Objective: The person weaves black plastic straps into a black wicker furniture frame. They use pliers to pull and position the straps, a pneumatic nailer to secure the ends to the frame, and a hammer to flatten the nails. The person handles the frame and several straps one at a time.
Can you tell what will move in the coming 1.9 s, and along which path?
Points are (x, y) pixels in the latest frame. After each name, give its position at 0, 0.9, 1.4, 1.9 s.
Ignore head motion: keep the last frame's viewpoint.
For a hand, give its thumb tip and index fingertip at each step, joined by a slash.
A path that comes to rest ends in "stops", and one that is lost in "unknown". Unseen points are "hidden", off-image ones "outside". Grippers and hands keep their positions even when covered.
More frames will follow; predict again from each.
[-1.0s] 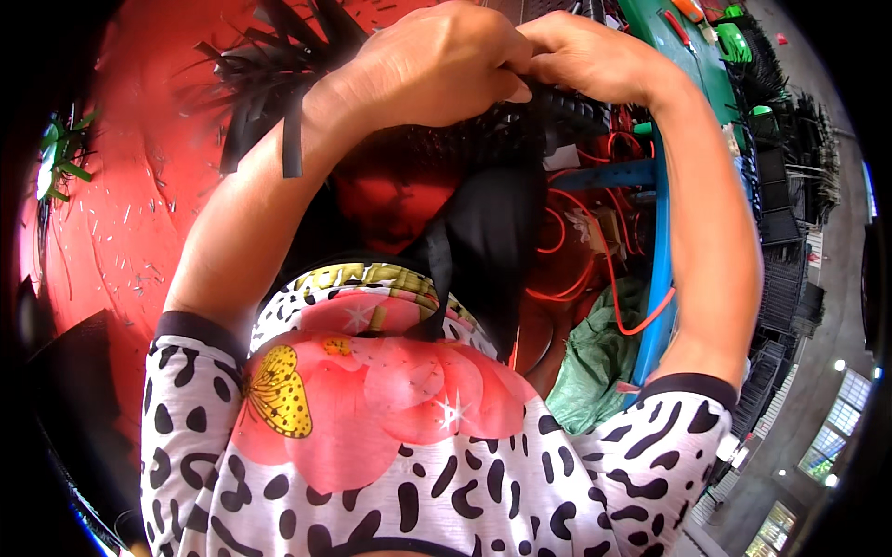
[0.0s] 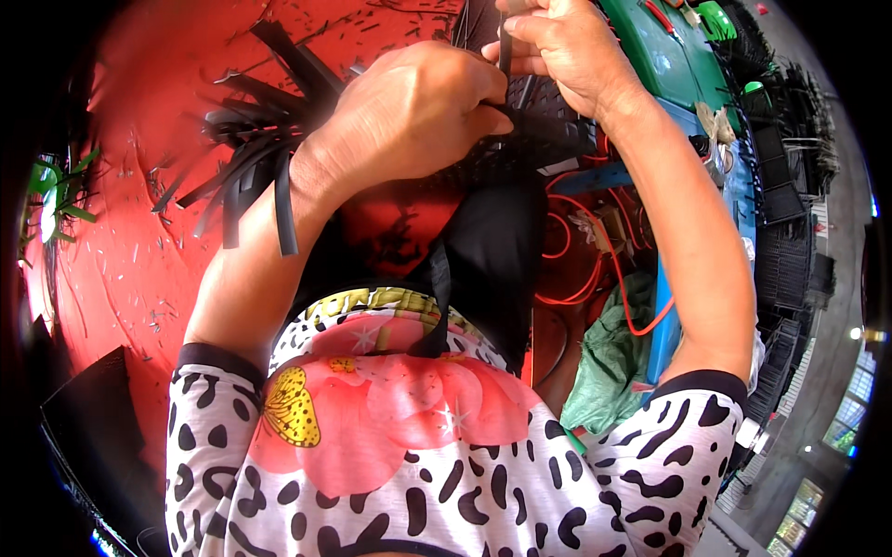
black wicker frame with loose strap ends: (446, 150) (448, 153) (444, 157) (411, 141)
black plastic strap: (505, 49) (533, 82) (528, 84) (516, 81)
left hand: (488, 118)/(480, 99) (475, 112)/(493, 89) (480, 108)/(502, 89) (482, 97)/(456, 99)
right hand: (506, 24)/(494, 11) (569, 11)/(582, 3) (572, 10)/(580, 3) (565, 4)/outside

